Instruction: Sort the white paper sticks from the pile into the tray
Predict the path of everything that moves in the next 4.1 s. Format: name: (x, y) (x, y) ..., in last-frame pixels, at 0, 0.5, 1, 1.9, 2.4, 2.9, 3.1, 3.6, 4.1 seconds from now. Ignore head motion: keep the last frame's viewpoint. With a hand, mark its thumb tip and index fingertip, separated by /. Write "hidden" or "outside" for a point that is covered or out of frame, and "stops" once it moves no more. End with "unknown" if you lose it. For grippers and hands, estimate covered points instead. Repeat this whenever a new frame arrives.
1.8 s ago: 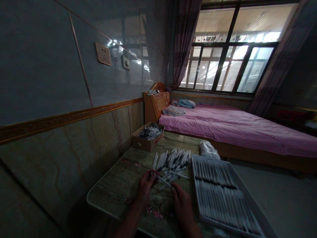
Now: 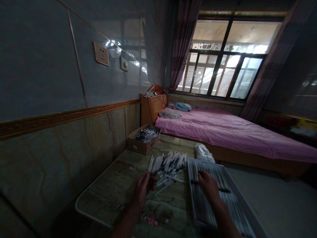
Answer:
white pen-like stick: (178, 180) (176, 178) (175, 177) (158, 180) (142, 176) (143, 175) (144, 175) (146, 177) (147, 177)
left hand: (150, 173)/(152, 174) (149, 175)/(151, 178) (151, 175)/(152, 178) (153, 177)/(155, 177) (134, 173)/(137, 177) (136, 173)/(138, 177) (136, 174)/(140, 176) (138, 173)/(140, 177) (140, 173)/(140, 176)
right hand: (198, 173)/(195, 174) (176, 189)/(172, 175) (175, 184)/(171, 181) (167, 186)/(163, 180) (156, 190)/(151, 188) (148, 190)/(144, 190) (164, 185)/(160, 182) (174, 180)/(173, 179) (175, 180)/(173, 179)

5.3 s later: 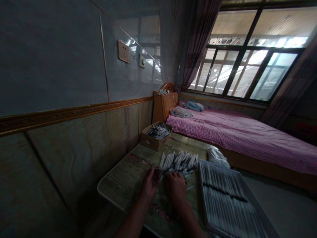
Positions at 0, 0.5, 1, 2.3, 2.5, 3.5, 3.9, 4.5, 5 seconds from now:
white pen-like stick: (159, 170) (160, 170) (165, 172) (167, 174) (167, 174) (168, 177) stops
left hand: (155, 168)/(155, 169) (158, 168)/(157, 169) (162, 170)/(160, 170) (164, 171)/(161, 171) (164, 171)/(161, 171) (165, 173)/(162, 172) stops
right hand: (169, 179)/(166, 181) (173, 180)/(170, 180) (176, 180)/(175, 177) (177, 181)/(176, 179) (177, 181)/(176, 180) (178, 182)/(174, 188) (177, 182)/(175, 187) unknown

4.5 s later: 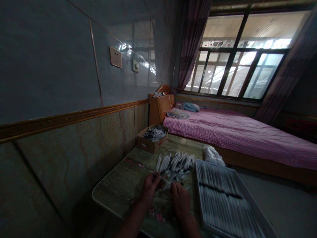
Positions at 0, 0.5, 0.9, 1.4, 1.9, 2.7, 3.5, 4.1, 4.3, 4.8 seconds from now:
white pen-like stick: (164, 180) (164, 180) (165, 180) (180, 168) (180, 167) (171, 169) (165, 175) stops
left hand: (161, 176)/(159, 175) (161, 175)/(159, 175) (162, 177)/(160, 176) (167, 174)/(169, 173) (169, 174)/(170, 173) (166, 177)/(163, 174) (155, 170)/(155, 170) stops

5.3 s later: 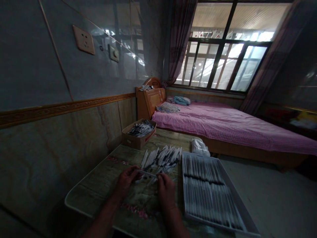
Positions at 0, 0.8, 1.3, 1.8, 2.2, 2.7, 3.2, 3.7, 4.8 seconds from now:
white pen-like stick: (148, 174) (161, 166) (214, 172) hidden hidden hidden hidden hidden hidden
white pen-like stick: hidden (162, 189) (162, 189) (162, 189) (160, 188) (149, 177) (125, 165) (112, 166) (118, 168)
left hand: (139, 170)/(139, 169) (134, 166)/(136, 163) (139, 168)/(139, 166) (139, 169)/(140, 167) (134, 168)/(136, 169) (139, 172)/(140, 170) (139, 170)/(140, 171) (130, 166)/(133, 169) (132, 165)/(131, 167)
right hand: (160, 177)/(156, 177) (169, 175)/(168, 175) (215, 176)/(214, 182) unknown

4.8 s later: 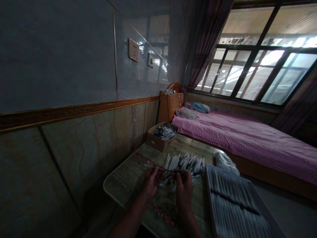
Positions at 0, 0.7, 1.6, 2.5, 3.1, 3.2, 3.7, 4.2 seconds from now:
white pen-like stick: (155, 167) (156, 167) (162, 170) (162, 171) (163, 170) (163, 171) stops
left hand: (159, 166)/(158, 168) (159, 166)/(158, 167) (166, 171)/(163, 171) (167, 173)/(164, 171) (168, 174)/(165, 172) (168, 175)/(166, 173) (170, 177)/(167, 175) (172, 178)/(168, 177)
right hand: (178, 172)/(178, 172) (177, 181)/(174, 180) (176, 181)/(174, 178) (174, 181)/(173, 180) (174, 182)/(171, 182) (174, 181)/(172, 181) (174, 185)/(170, 186) (176, 186)/(172, 184)

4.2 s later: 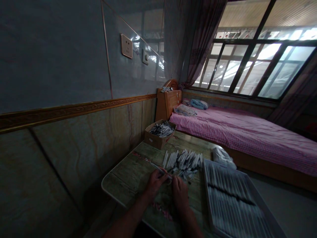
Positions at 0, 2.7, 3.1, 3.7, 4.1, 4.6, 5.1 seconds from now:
white pen-like stick: (160, 169) (180, 161) (179, 172) (177, 174) (172, 176) (176, 175) (177, 175)
left hand: (169, 174)/(166, 173) (163, 174)/(165, 172) (166, 179)/(170, 179) (161, 168)/(160, 164) (158, 167)/(157, 165) (162, 170)/(161, 168) (163, 174)/(163, 170)
right hand: (174, 181)/(170, 180) (186, 170)/(182, 179) (189, 181)/(186, 190) (186, 185)/(183, 191) (182, 185)/(180, 190) (184, 185)/(182, 187) (185, 185)/(182, 187)

